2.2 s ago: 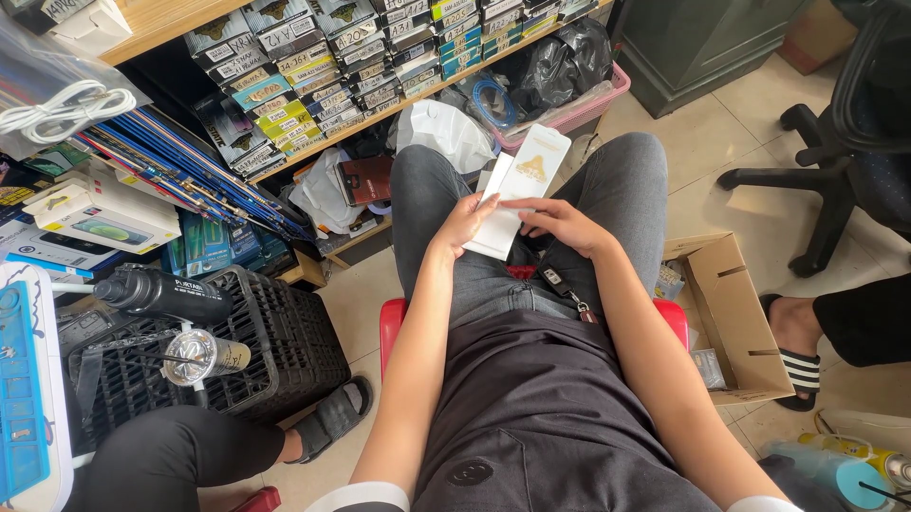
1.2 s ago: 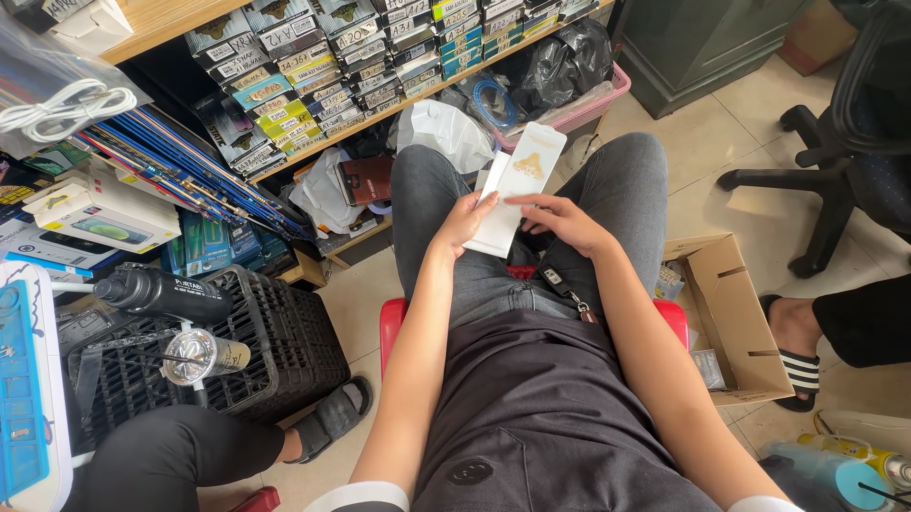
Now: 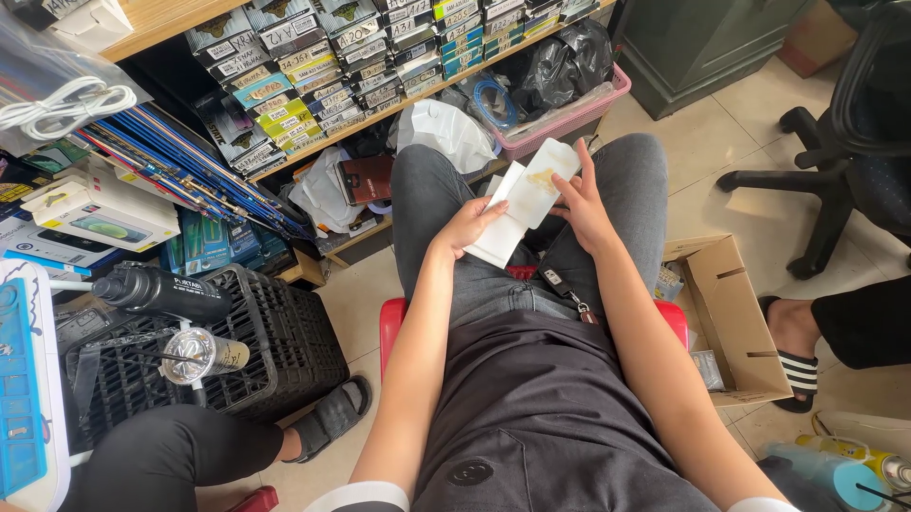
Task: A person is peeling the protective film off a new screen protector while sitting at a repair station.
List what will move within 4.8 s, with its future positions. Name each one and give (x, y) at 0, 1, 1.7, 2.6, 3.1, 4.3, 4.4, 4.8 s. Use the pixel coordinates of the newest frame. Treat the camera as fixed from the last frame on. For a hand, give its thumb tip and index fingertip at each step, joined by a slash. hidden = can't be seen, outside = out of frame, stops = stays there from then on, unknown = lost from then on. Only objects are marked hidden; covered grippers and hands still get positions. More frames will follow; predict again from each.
screen protector with gold logo: (541, 182) (538, 176) (537, 176) (545, 177) (554, 163) (563, 161) (558, 162) (537, 176)
right hand: (556, 176)/(580, 144) (527, 204)/(524, 169) (560, 173)/(574, 155) (547, 172)/(543, 170) (555, 166)/(556, 166) (563, 166)/(565, 169) (557, 166)/(559, 168) (532, 187)/(544, 162)

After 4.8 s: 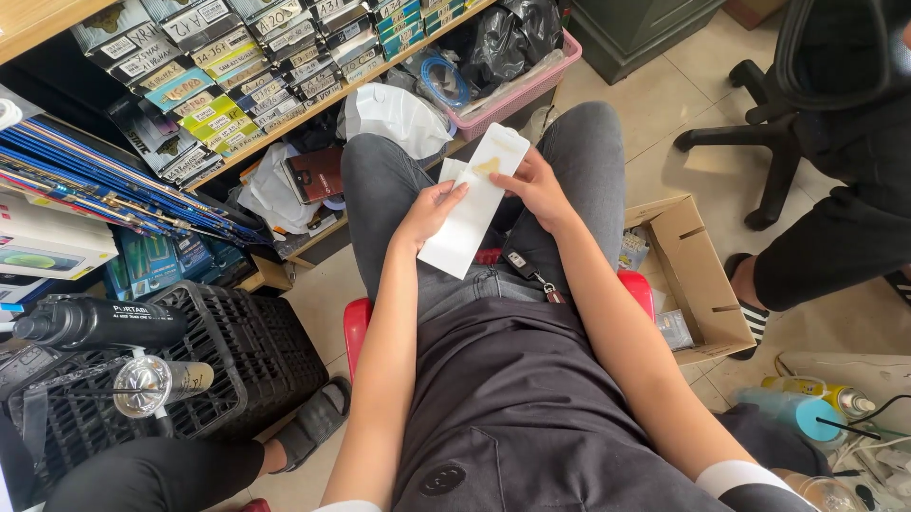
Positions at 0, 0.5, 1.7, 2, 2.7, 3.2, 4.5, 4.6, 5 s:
white paper sleeve: (463, 225) (462, 225) (575, 155) (676, 206) hidden hidden hidden hidden hidden
remaining white paper sleeves: (450, 172) (447, 170) hidden hidden hidden hidden (442, 236) (441, 237) (437, 243)
left hand: (474, 185)/(479, 188) (475, 182)/(480, 188) (452, 177)/(474, 189) (462, 182)/(481, 189) (468, 184)/(487, 192) (457, 182)/(476, 187) (468, 193)/(467, 180) stops
right hand: (487, 175)/(497, 147) (488, 186)/(504, 135) (612, 141)/(614, 134) (707, 220)/(708, 219) (638, 319)/(659, 312) (644, 315)/(647, 320) (502, 158)/(500, 152) (505, 154)/(500, 156) (493, 167)/(492, 173)

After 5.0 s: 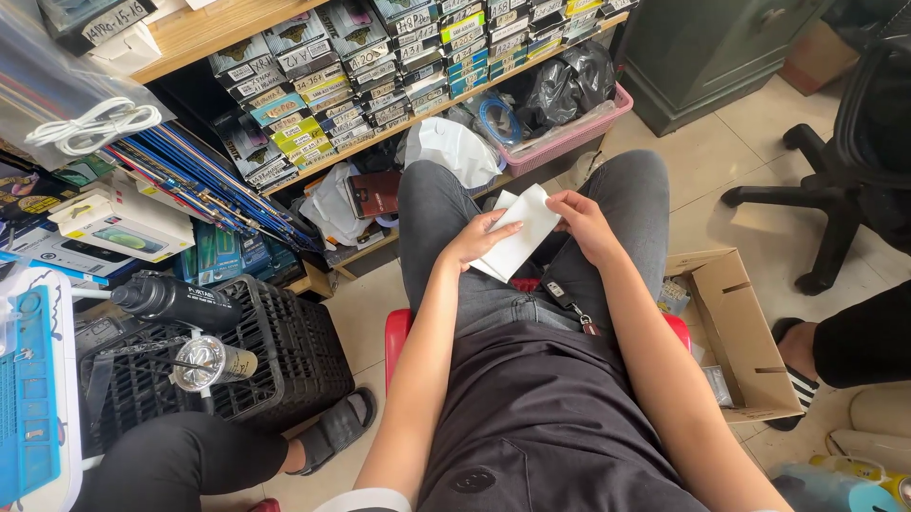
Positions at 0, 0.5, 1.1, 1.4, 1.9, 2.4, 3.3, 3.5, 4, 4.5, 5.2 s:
screen protector with gold logo: hidden (559, 180) (560, 184) (546, 195) (536, 188) (549, 188) (545, 195) (554, 189) (543, 191) stops
remaining white paper sleeves: (488, 265) (498, 203) (495, 199) (496, 199) (490, 194) (497, 197) (497, 198) (498, 198) (495, 196) stops
left hand: (527, 226)/(527, 224) (525, 224)/(523, 220) (515, 210)/(517, 212) (518, 216)/(519, 217) (512, 209)/(511, 209) (517, 216)/(516, 217) (515, 217)/(515, 216) (518, 218)/(518, 219) (514, 214)/(515, 215) stops
right hand: (548, 200)/(546, 206) (562, 189)/(559, 190) (582, 179)/(576, 177) (566, 186)/(580, 169) (525, 230)/(513, 208) (534, 211)/(533, 181) (521, 236)/(511, 211) (541, 203)/(546, 170) (527, 226)/(515, 208) (540, 204)/(539, 178) (551, 197)/(553, 170)

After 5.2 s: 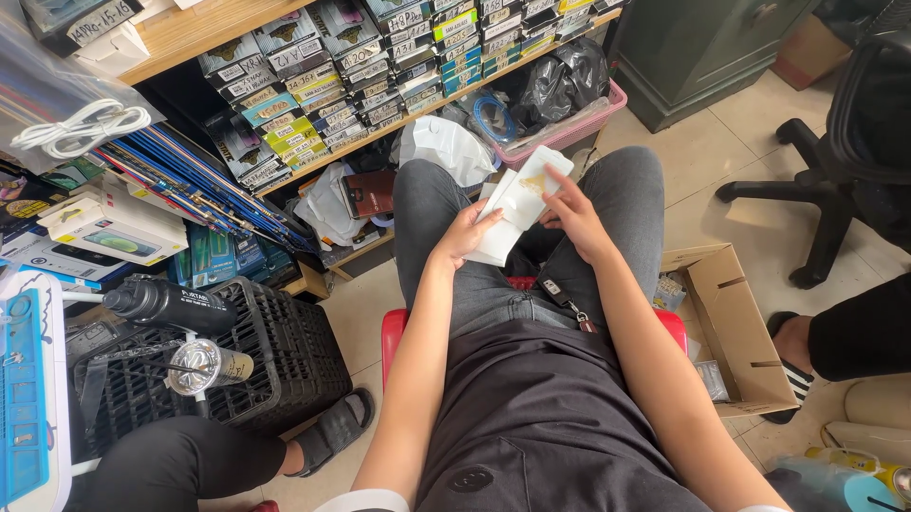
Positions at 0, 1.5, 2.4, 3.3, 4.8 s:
right hand: (546, 194)/(548, 167) (525, 218)/(514, 199) (540, 197)/(541, 171) (545, 194)/(551, 163) (545, 195)/(558, 163)

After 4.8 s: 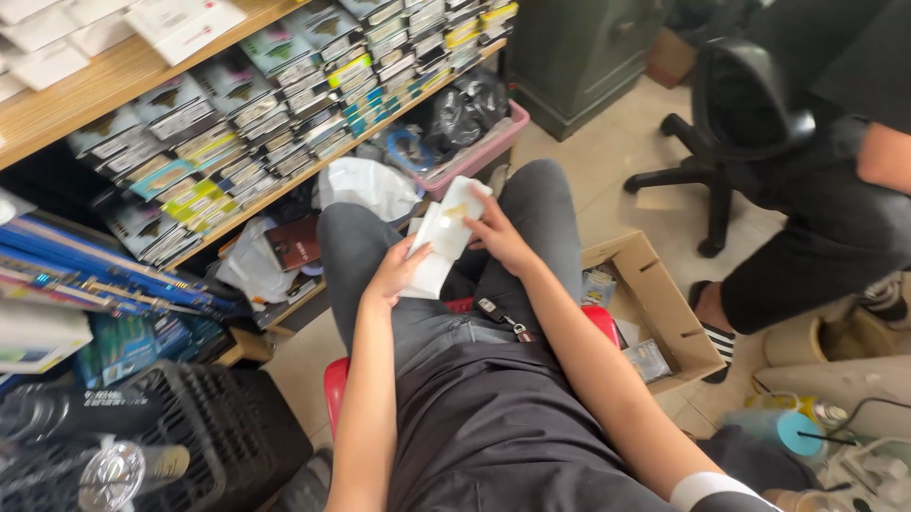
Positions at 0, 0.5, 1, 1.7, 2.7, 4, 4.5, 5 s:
screen protector with gold logo: (455, 218) (452, 208) (452, 210) (450, 209) (464, 217) (462, 213) (454, 228) (484, 188)
white paper sleeve: (427, 263) (428, 258) (429, 258) (429, 257) (435, 261) (435, 263) (441, 281) (443, 270)
right hand: (468, 218)/(475, 187) (449, 244)/(435, 239) (461, 221)/(455, 196) (459, 228)/(448, 219) (469, 213)/(480, 177) (469, 214)/(471, 198) (454, 228)/(450, 221) (488, 198)/(490, 186)

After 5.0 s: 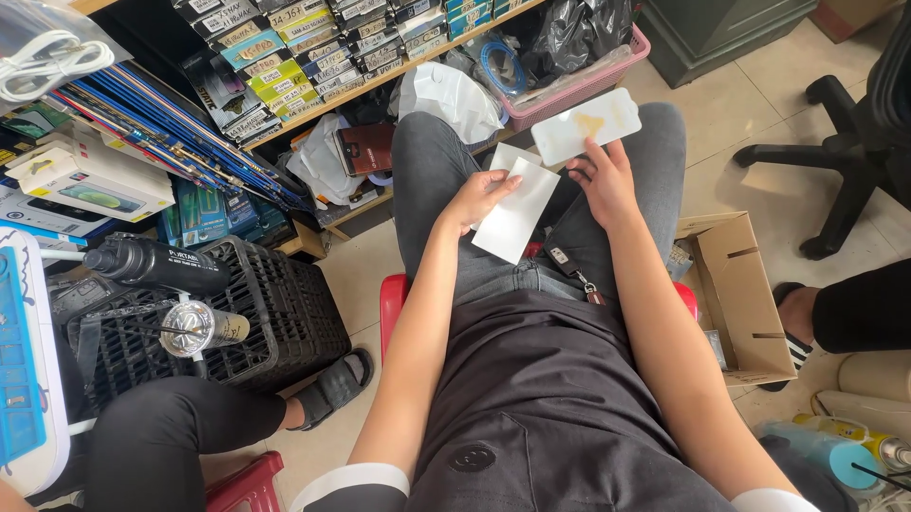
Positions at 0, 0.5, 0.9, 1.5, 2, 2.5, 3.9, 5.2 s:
screen protector with gold logo: (585, 127) (593, 124) (570, 134) (542, 153) hidden hidden hidden hidden
white paper sleeve: (515, 210) (516, 212) (512, 211) (511, 207) (522, 204) (669, 130) hidden hidden
remaining white paper sleeves: (505, 158) (506, 159) (502, 158) (499, 157) (501, 163) (515, 187) (512, 185) (524, 192)
left hand: (522, 177)/(522, 187) (519, 175)/(521, 185) (520, 171)/(522, 183) (519, 167)/(522, 180) (525, 173)/(524, 177) (527, 160)/(544, 170) (532, 186)/(541, 163) (533, 192)/(526, 199)
right hand: (588, 139)/(592, 125) (598, 135)/(597, 124) (573, 146)/(569, 138) (551, 163)/(556, 139) (541, 171)/(542, 149) (716, 134)/(727, 117) (685, 173)/(691, 162) (568, 141)/(561, 148)

